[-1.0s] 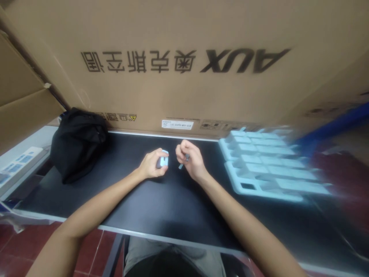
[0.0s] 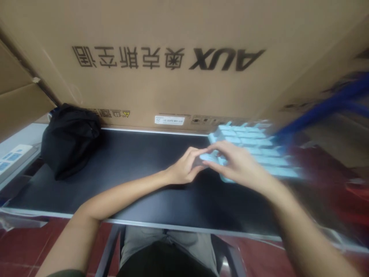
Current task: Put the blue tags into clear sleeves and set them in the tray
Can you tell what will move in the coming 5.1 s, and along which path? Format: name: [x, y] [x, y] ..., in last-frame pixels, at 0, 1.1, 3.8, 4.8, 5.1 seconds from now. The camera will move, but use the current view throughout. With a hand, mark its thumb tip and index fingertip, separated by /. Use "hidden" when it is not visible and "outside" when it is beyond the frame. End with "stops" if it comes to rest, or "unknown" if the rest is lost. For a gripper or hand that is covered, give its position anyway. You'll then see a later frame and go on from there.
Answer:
light blue mold tray: [259, 169] [259, 169] [184, 145] [230, 139] [235, 139]
light blue mold tray: [242, 138] [242, 138] [238, 143] [239, 167] [244, 167]
clear plastic sleeve: [200, 162] [235, 170] hidden hidden hidden
blue slotted tag: [208, 158] [243, 168] hidden hidden hidden
left hand: [205, 169]/[208, 150] [234, 177]/[239, 165] [163, 149]/[163, 137] [203, 152]/[210, 136] [209, 157]/[216, 138]
right hand: [204, 159]/[207, 155] [247, 169]/[243, 168] [252, 144]/[261, 141] [255, 173]/[263, 175] [261, 174]/[269, 176]

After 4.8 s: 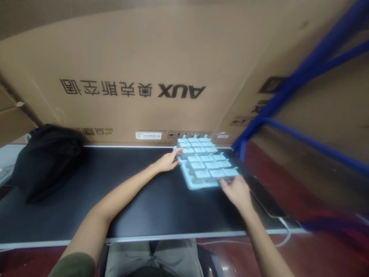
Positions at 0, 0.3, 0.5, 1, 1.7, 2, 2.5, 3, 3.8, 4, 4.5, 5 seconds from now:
clear plastic sleeve: [226, 178] [231, 178] [232, 179] [247, 175] [161, 164] [156, 163] [163, 152] [165, 150] [170, 150] stops
blue slotted tag: [230, 172] [234, 173] [236, 174] [257, 169] [156, 162] [151, 162] [144, 164] stops
blue plastic stick: hidden hidden hidden [270, 166] [140, 163] [139, 162] [137, 159] [139, 157] [140, 154] stops
clear plastic sleeve: hidden hidden hidden hidden hidden hidden hidden hidden [221, 180] [222, 181] [228, 181] [199, 197]
blue slotted tag: [217, 173] [221, 174] [223, 175] [222, 175] [222, 175] [222, 175] [222, 175] [222, 175] [222, 175] [223, 175] [233, 175] [191, 187]
blue plastic stick: hidden hidden hidden hidden hidden hidden hidden hidden hidden hidden [243, 172] [197, 163]
left hand: [179, 163]/[183, 149] [185, 167]/[188, 150] [186, 167]/[190, 150] [165, 166]/[167, 166] [142, 161]/[145, 159] [141, 160]/[143, 161] [145, 164]/[145, 162] [143, 164]/[144, 163] [143, 161]/[144, 163] [143, 161]/[144, 163] [143, 162]/[145, 163] [149, 174]/[152, 163]
right hand: [220, 178]/[227, 179] [225, 178]/[232, 180] [226, 179]/[234, 180] [236, 172]/[254, 174] [157, 168]/[161, 161] [152, 166]/[156, 158] [160, 156]/[160, 146] [167, 152]/[167, 150] [218, 180]/[225, 178] [212, 182]/[221, 184] [216, 179]/[228, 179] [191, 200]/[193, 190]

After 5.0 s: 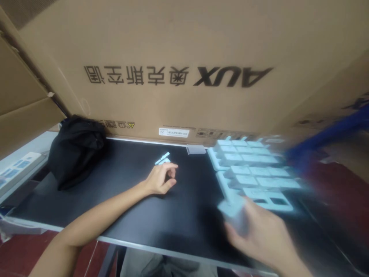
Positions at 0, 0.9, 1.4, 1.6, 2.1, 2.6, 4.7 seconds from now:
clear plastic sleeve: [239, 219] hidden hidden hidden [179, 170] [176, 163] [198, 158]
blue slotted tag: [231, 206] hidden hidden hidden [173, 168] [167, 158] [156, 144]
blue plastic stick: [236, 172] [158, 147] [160, 149] [161, 149] [163, 152] [160, 153] [160, 153]
left hand: [175, 180]/[178, 166] [155, 150]/[151, 152] [155, 153]/[155, 153] [155, 154]/[156, 155] [158, 153]/[159, 154] [161, 157]/[163, 151] [153, 149]/[153, 150]

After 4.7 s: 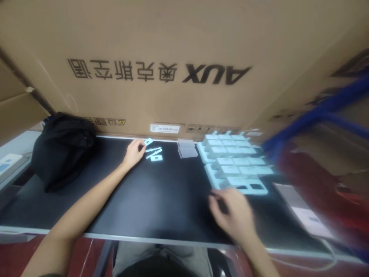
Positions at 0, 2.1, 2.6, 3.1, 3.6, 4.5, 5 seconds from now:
clear plastic sleeve: [225, 184] [225, 184] [225, 184] [225, 184] [225, 184] [226, 193] [190, 184]
blue slotted tag: [238, 181] [238, 181] [238, 181] [238, 181] [238, 181] [229, 185] [185, 179]
blue plastic stick: hidden hidden hidden hidden hidden [241, 184] [179, 173]
left hand: [145, 147]/[145, 147] [147, 147]/[147, 149] [147, 147]/[147, 148] [153, 151]/[153, 151] [200, 197]/[204, 191] [208, 181]/[207, 173] [183, 177]/[183, 175]

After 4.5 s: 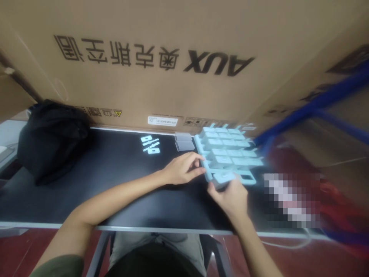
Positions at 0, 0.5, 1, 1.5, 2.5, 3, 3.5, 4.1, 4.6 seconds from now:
clear plastic sleeve: [221, 184] [187, 176] [167, 154] [183, 151] [187, 156] stops
blue slotted tag: [224, 176] [183, 171] [145, 136] hidden hidden hidden hidden hidden hidden
blue plastic stick: [235, 175] [177, 166] [144, 135] [146, 135] hidden hidden hidden hidden hidden
clear plastic sleeve: hidden hidden hidden hidden [251, 167] [251, 167] [275, 170] [164, 136] [151, 132]
blue slotted tag: hidden [252, 162] [252, 162] [252, 162] [252, 162] [256, 161] [306, 168] [160, 134] [147, 132]
blue plastic stick: hidden hidden hidden hidden hidden [261, 158] [322, 167] [141, 143] [141, 145]
left hand: [205, 173]/[205, 165] [181, 169]/[181, 167] [142, 137]/[144, 134] [144, 140]/[145, 136] [148, 154]/[152, 151] [154, 155]/[156, 156] [153, 156]/[154, 157] [140, 148]/[141, 148] [137, 145]/[138, 144]
right hand: [209, 180]/[220, 177] [183, 180]/[185, 165] [160, 158]/[168, 148] [181, 156]/[179, 145] unknown

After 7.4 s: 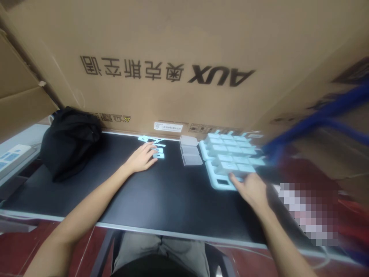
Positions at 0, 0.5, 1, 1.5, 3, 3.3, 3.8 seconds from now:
clear plastic sleeve: [240, 174] [243, 173] [247, 178] [208, 190] [161, 148] [170, 142] [187, 145]
blue slotted tag: [246, 168] [248, 167] [254, 172] [204, 182] [142, 140] [142, 142] hidden
blue plastic stick: hidden hidden [264, 169] [201, 179] [146, 149] hidden hidden
left hand: [156, 159]/[158, 154] [157, 160]/[159, 155] [157, 160]/[159, 156] [171, 174]/[176, 161] [143, 139]/[143, 139] [146, 142]/[146, 142] [149, 146]/[149, 147]
right hand: [230, 173]/[239, 179] [229, 173]/[238, 181] [235, 173]/[243, 173] [201, 190]/[204, 177] [157, 151]/[163, 144] [167, 145]/[170, 139] [189, 152]/[188, 146]

